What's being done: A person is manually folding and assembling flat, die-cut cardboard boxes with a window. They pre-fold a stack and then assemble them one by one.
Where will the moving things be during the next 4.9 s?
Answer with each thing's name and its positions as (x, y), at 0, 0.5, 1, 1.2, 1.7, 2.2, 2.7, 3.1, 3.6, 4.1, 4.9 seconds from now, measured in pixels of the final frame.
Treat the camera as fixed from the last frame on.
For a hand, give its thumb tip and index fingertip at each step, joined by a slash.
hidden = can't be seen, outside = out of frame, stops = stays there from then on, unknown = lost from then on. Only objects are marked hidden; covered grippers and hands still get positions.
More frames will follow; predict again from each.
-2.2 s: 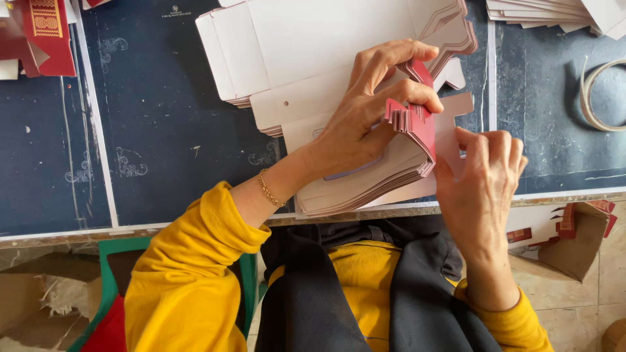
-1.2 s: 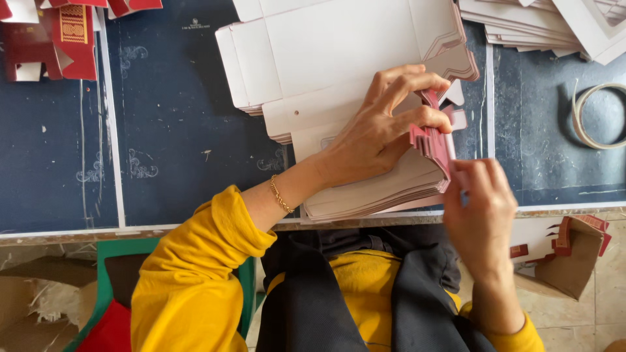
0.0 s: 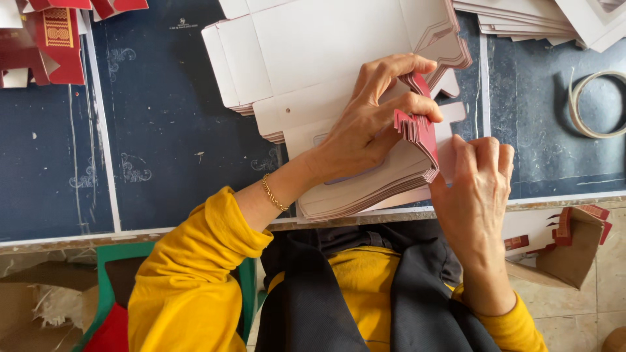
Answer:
left hand: (416, 115)/(439, 120) (414, 116)/(439, 121) (429, 128)/(445, 128) (438, 133)/(469, 117) (409, 112)/(435, 112) (414, 117)/(436, 118) (428, 128)/(464, 115) (422, 122)/(438, 121) (411, 120)/(436, 122) (433, 134)/(443, 126) (422, 135)/(436, 141)
right hand: (444, 171)/(454, 143) (422, 177)/(416, 169) (459, 164)/(450, 181) (489, 161)/(453, 149) (431, 170)/(451, 143) (428, 181)/(425, 166) (481, 157)/(449, 151) (440, 170)/(454, 143) (446, 184)/(443, 152) (454, 178)/(448, 167) (600, 148)/(625, 128)

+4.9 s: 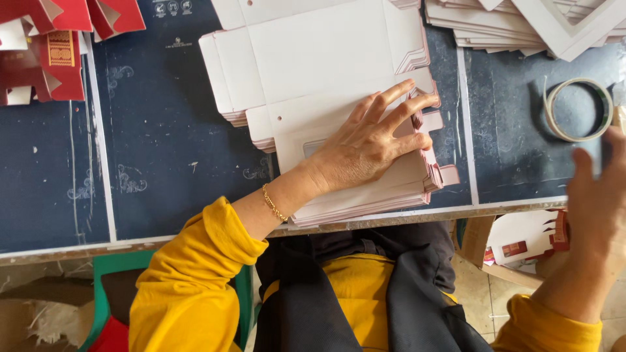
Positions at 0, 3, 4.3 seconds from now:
left hand: (406, 141)/(420, 146) (395, 129)/(416, 131) (389, 134)/(443, 131)
right hand: (581, 150)/(602, 130) (573, 133)/(583, 131) (459, 145)/(435, 147)

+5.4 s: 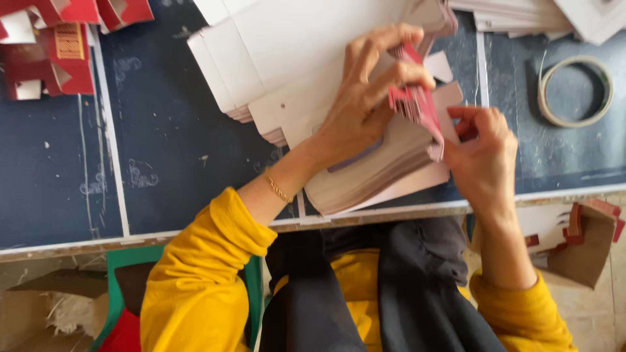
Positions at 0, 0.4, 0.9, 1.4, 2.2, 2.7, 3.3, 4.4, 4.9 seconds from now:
left hand: (410, 90)/(428, 86) (421, 115)/(436, 111) (409, 99)/(432, 105) (413, 100)/(431, 105) (407, 97)/(431, 104) (423, 108)/(434, 103) (430, 118)/(440, 113) (412, 88)/(432, 94) (411, 88)/(432, 92)
right hand: (435, 138)/(453, 114) (435, 173)/(452, 124) (429, 141)/(452, 129) (430, 131)/(445, 127) (422, 139)/(441, 120) (441, 148)/(444, 128) (486, 108)/(453, 125) (457, 153)/(482, 131) (463, 148)/(478, 136)

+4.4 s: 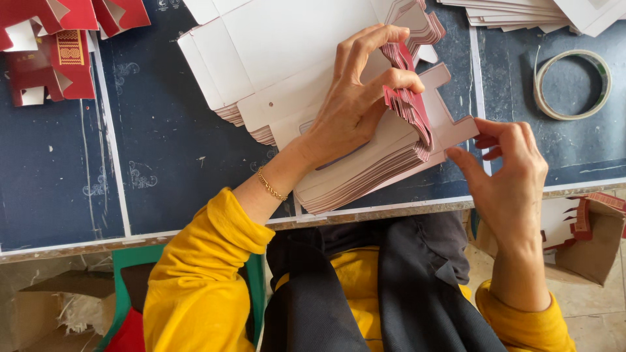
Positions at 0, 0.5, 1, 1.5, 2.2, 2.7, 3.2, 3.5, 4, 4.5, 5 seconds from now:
left hand: (400, 85)/(420, 90) (399, 85)/(421, 89) (398, 85)/(419, 89) (399, 88)/(423, 90) (403, 104)/(430, 107) (410, 88)/(428, 93) (403, 86)/(424, 92) (410, 89)/(427, 93) (399, 108)/(435, 113) (399, 85)/(421, 94) (400, 83)/(420, 91)
right hand: (452, 149)/(476, 126) (458, 144)/(472, 132) (434, 144)/(445, 121) (388, 178)/(425, 140) (484, 123)/(464, 124) (445, 145)/(463, 140) (441, 147)/(431, 121) (401, 173)/(422, 137) (464, 130)/(443, 137) (433, 153)/(456, 128) (431, 133)/(435, 111)

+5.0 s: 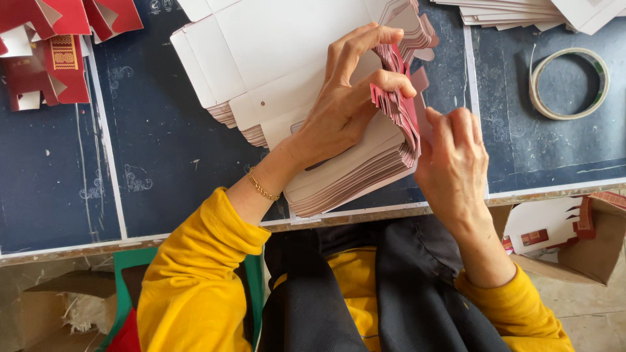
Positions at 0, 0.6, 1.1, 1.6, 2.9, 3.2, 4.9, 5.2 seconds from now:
stack of flat die-cut window box blanks: (311, 80) (312, 77) (311, 77) (318, 89) (326, 96) (402, 158) (332, 149) (347, 126)
left hand: (390, 86)/(411, 94) (392, 89)/(414, 92) (397, 90)/(413, 89) (402, 93)/(423, 88) (279, 59)/(275, 20) (305, 128)/(298, 102) (344, 60)/(341, 45) (364, 53)/(364, 41)
right hand: (425, 134)/(429, 112) (410, 156)/(406, 126) (396, 128)/(404, 91) (468, 131)/(441, 136) (409, 246)/(376, 230) (474, 229)/(474, 203) (373, 273)/(364, 269) (421, 283)/(419, 261)

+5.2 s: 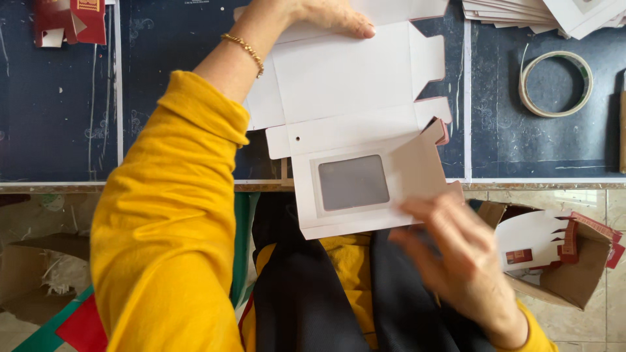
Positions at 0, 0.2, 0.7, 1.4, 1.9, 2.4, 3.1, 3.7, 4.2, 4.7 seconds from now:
stack of flat die-cut window box blanks: (347, 106) (354, 104) (360, 70) (359, 80) (352, 88) (355, 90) stops
right hand: (393, 229)/(394, 208) (376, 182)/(405, 124) (368, 177)/(385, 114) (375, 172)/(413, 104) (368, 182)/(406, 117) (438, 115)/(463, 99) (444, 105)/(450, 99) (447, 90)/(430, 97) (426, 113)/(408, 107) (440, 111)/(454, 116)

